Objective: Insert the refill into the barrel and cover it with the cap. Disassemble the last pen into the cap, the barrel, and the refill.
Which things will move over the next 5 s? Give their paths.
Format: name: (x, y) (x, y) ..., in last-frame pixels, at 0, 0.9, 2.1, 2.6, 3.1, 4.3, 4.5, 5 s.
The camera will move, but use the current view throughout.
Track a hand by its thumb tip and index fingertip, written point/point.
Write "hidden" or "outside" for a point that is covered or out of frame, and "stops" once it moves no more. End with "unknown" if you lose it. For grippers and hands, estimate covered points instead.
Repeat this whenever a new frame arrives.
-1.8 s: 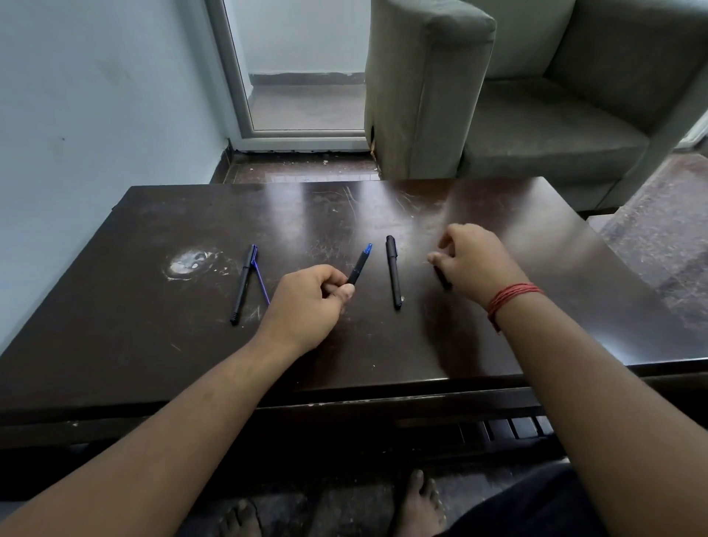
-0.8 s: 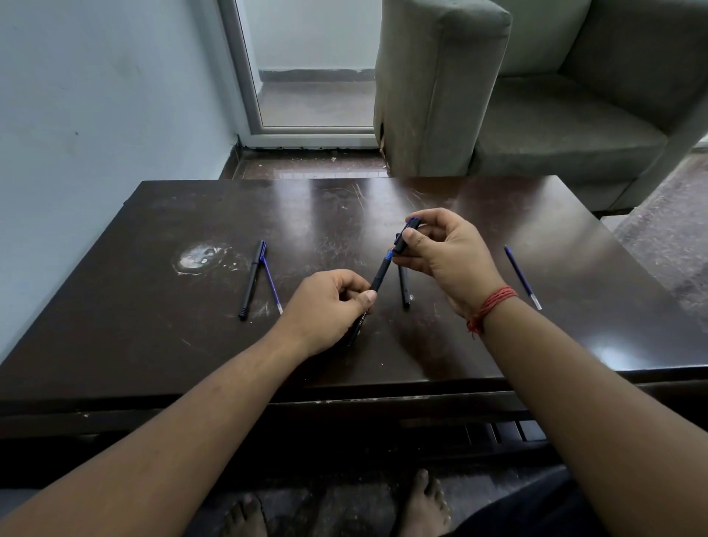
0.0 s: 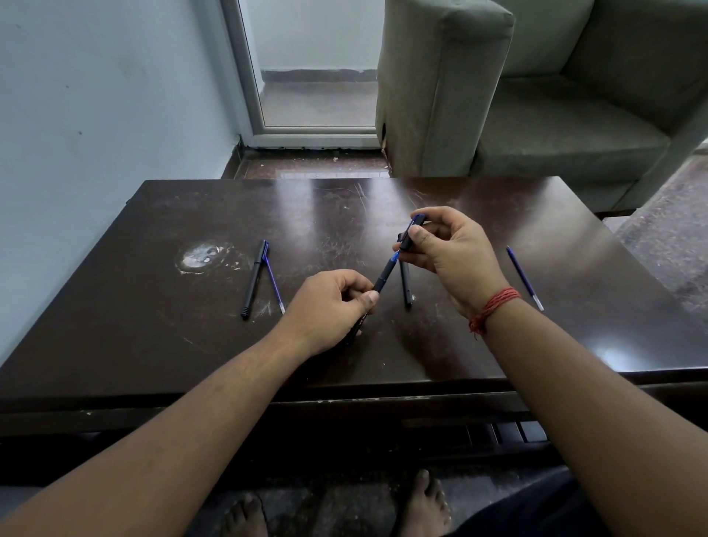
black pen with blue tip: (374, 292) (362, 279) (189, 284) (241, 270) (231, 271) (253, 262) stops
black pen cap with blue clip: (412, 231) (373, 241) (252, 246) (276, 252) (266, 254) (271, 250) stops
black pen barrel: (406, 286) (406, 286) (406, 286) (406, 286) (406, 286) (377, 267) (341, 282) (342, 273)
black pen cap with blue clip: (402, 245) (402, 245) (402, 245) (402, 245) (402, 245) (360, 241) (322, 262) (322, 267)
blue pen refill: (274, 285) (274, 285) (282, 267) (316, 268) (312, 269) (328, 301) stops
left hand: (373, 293)/(376, 295) (358, 276)/(368, 277) (262, 273)/(254, 281) (279, 267)/(268, 270) (277, 264)/(262, 267) (330, 263)/(330, 270) (312, 242)/(319, 256) (336, 261)/(339, 266)
right hand: (415, 232)/(412, 221) (370, 250)/(368, 227) (297, 280)/(310, 274) (329, 278)/(340, 278) (324, 275)/(337, 281) (377, 269)/(391, 280) (348, 289)/(364, 292) (355, 269)/(351, 288)

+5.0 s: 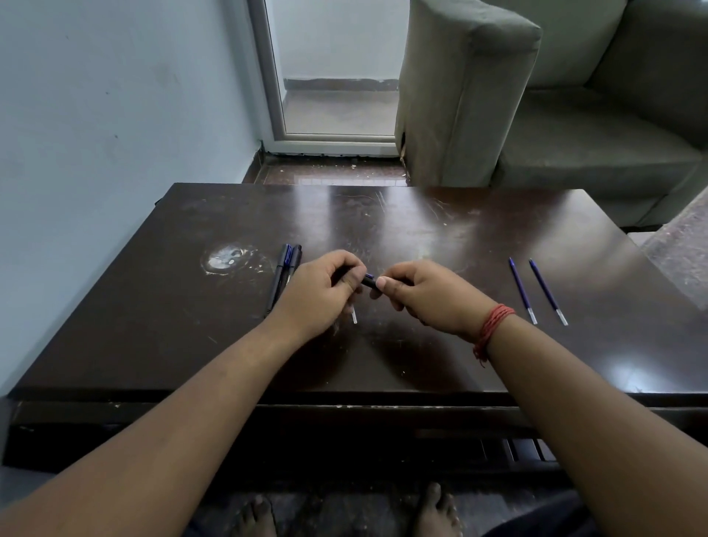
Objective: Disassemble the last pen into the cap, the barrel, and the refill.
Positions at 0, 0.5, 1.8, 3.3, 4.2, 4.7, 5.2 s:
black pen barrel: (368, 280) (371, 277) (382, 285) (368, 283) (367, 276) (372, 285) (375, 291)
black pen cap with blue clip: (344, 272) hidden (400, 282) (464, 273) hidden hidden hidden
blue and black pen tip section: hidden hidden hidden (389, 253) (389, 271) (394, 280) (395, 286)
left hand: (360, 268)/(362, 273) (365, 264)/(359, 286) (388, 286)/(382, 282) (374, 275)/(381, 276) (372, 273)/(373, 282) (371, 275)/(365, 288) (377, 281)/(370, 295)
right hand: (378, 276)/(374, 295) (380, 278)/(386, 287) (402, 277)/(406, 280) (466, 264)/(484, 268) (390, 262)/(393, 271) (406, 264)/(406, 281) (404, 275)/(401, 282)

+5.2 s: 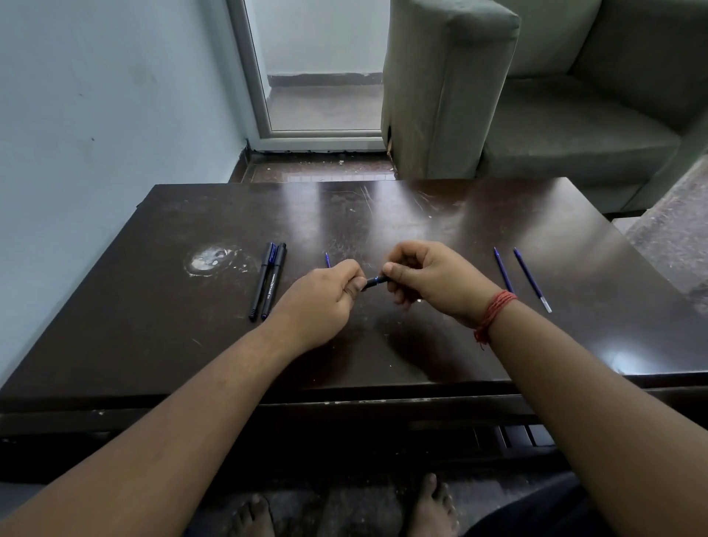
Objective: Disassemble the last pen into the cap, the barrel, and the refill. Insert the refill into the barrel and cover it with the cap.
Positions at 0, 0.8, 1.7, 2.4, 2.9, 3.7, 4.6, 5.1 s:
black pen barrel: (358, 287) (359, 284) (346, 283) (342, 284) (344, 283) (357, 295) (355, 297) (335, 288)
blue and black pen tip section: (378, 280) (378, 277) (397, 263) hidden hidden (428, 278) stops
thin dark pen refill: hidden hidden (378, 270) (361, 255) (364, 257) (514, 237) (516, 266) (518, 282)
left hand: (360, 276)/(354, 291) (358, 274)/(356, 288) (358, 278)/(366, 284) (354, 270)/(359, 282) (358, 272)/(361, 283) (374, 282)/(379, 290) (373, 285)/(378, 294) (344, 250)/(346, 262)
right hand: (387, 269)/(384, 277) (385, 267)/(383, 269) (402, 257)/(397, 259) (426, 261)/(434, 262) (406, 249)/(420, 260) (516, 204)/(509, 210) (510, 256)/(521, 264) (398, 255)/(404, 261)

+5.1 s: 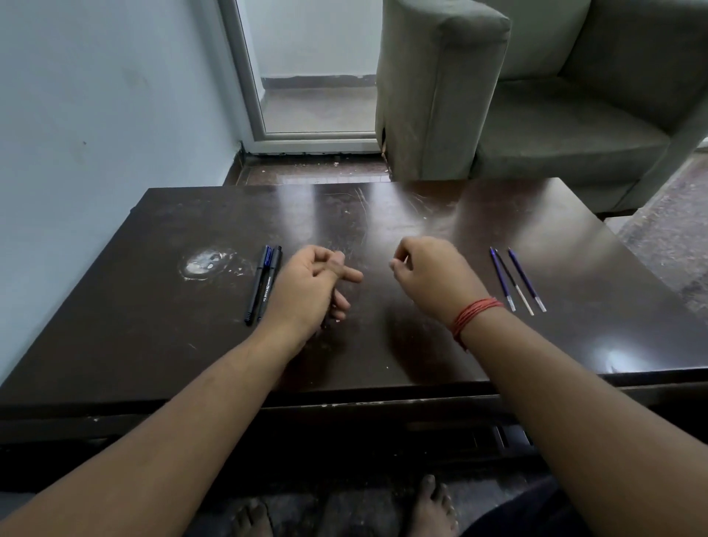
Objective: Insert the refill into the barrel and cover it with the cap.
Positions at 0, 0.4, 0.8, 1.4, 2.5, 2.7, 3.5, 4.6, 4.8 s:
black pen barrel: (331, 290) (287, 275) (291, 284) (316, 302) (342, 296) (343, 294) (347, 286) stops
blue and black pen tip section: (423, 279) (423, 279) (423, 279) (423, 279) hidden hidden hidden (406, 255) (405, 236)
blue pen refill: (324, 269) (324, 269) (303, 281) (336, 272) (385, 236) (384, 234) (363, 254) stops
left hand: (339, 252)/(341, 264) (282, 256)/(291, 253) (292, 263)/(297, 254) (320, 281)/(322, 272) (351, 283)/(354, 275) (351, 284)/(354, 276) (351, 285)/(355, 274) (344, 280)/(347, 273) (344, 282)/(349, 275)
right hand: (393, 256)/(399, 262) (328, 281)/(342, 280) (344, 283)/(345, 288) (359, 283)/(361, 276) (389, 236)/(387, 236) (389, 237)/(387, 236) (364, 240)/(362, 250) (406, 259)/(418, 263) (403, 238)/(402, 238)

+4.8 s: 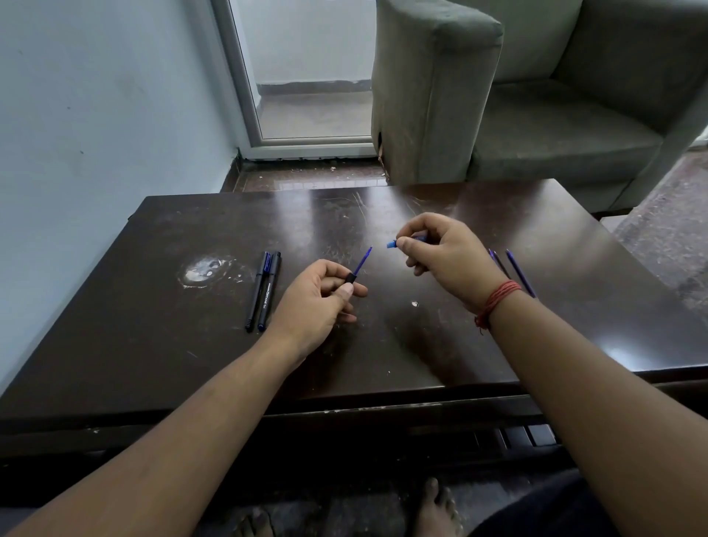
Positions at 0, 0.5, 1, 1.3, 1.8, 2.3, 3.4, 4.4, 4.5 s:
blue and black pen tip section: (405, 240) (399, 246) (380, 271) (374, 280) (378, 280) (372, 276) (372, 275) (366, 276) (366, 276)
left hand: (345, 287)/(349, 280) (354, 293)/(359, 285) (358, 296)/(369, 284) (358, 295)/(369, 284) (361, 295)/(370, 283) (356, 290)/(367, 281) (357, 289)/(367, 276) (352, 289)/(358, 281) (350, 290)/(358, 281)
right hand: (403, 242)/(401, 242) (390, 248)/(387, 250) (380, 279)/(372, 273) (369, 271)/(377, 281) (374, 255)/(385, 279) (371, 254)/(383, 269) (371, 255)/(387, 276) (369, 259)/(375, 271) (368, 261)/(374, 272)

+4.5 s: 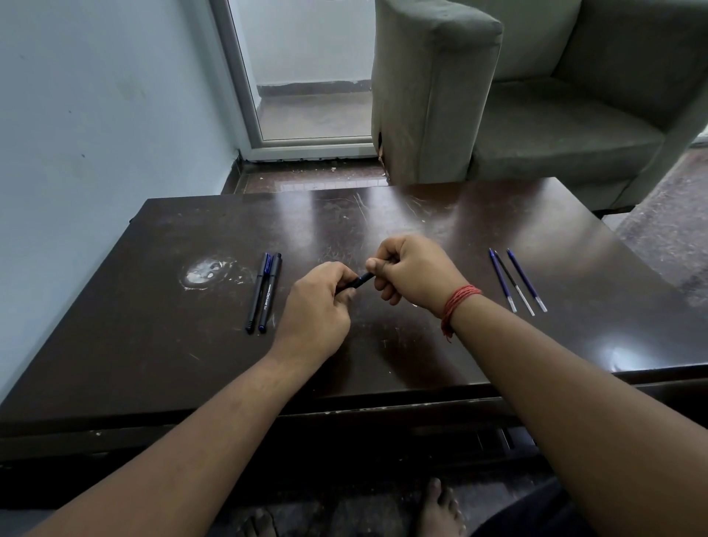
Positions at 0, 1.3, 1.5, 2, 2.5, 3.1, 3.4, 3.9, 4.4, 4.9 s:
black pen with blue tip: (270, 292) (270, 292) (270, 292) (270, 292) (270, 292) (270, 292) (271, 292) (274, 293) (297, 295) (313, 291)
black pen cap with blue clip: (277, 265) (277, 265) (277, 265) (277, 265) (277, 265) (277, 265) (277, 265) (277, 266) (295, 268) (312, 267)
capped black pen with blue clip: (258, 292) (258, 292) (258, 292) (258, 292) (258, 292) (258, 292) (259, 287) (262, 280) (287, 287) (303, 285)
black pen barrel: (346, 287) (356, 295) (356, 295) (358, 294) (349, 289) (344, 282) (311, 289) (294, 296) (306, 299) (324, 295)
black pen cap with blue clip: hidden (402, 240) (399, 244) (388, 252) (369, 258) (346, 247) (311, 253) (291, 265) (304, 268) (321, 266)
left hand: (350, 290)/(358, 282) (358, 293)/(366, 288) (358, 293)/(367, 287) (359, 293)/(367, 288) (350, 284)/(358, 281) (342, 279)/(344, 279) (293, 276)/(292, 280) (270, 286)/(258, 277) (294, 293)/(291, 280) (314, 293)/(304, 278)
right hand: (368, 262)/(373, 273) (403, 243)/(404, 229) (398, 248)/(399, 232) (389, 255)/(389, 241) (370, 257)/(369, 247) (338, 256)/(355, 251) (308, 264)/(319, 258) (288, 274)/(301, 267) (303, 282)/(314, 277) (325, 284)/(330, 272)

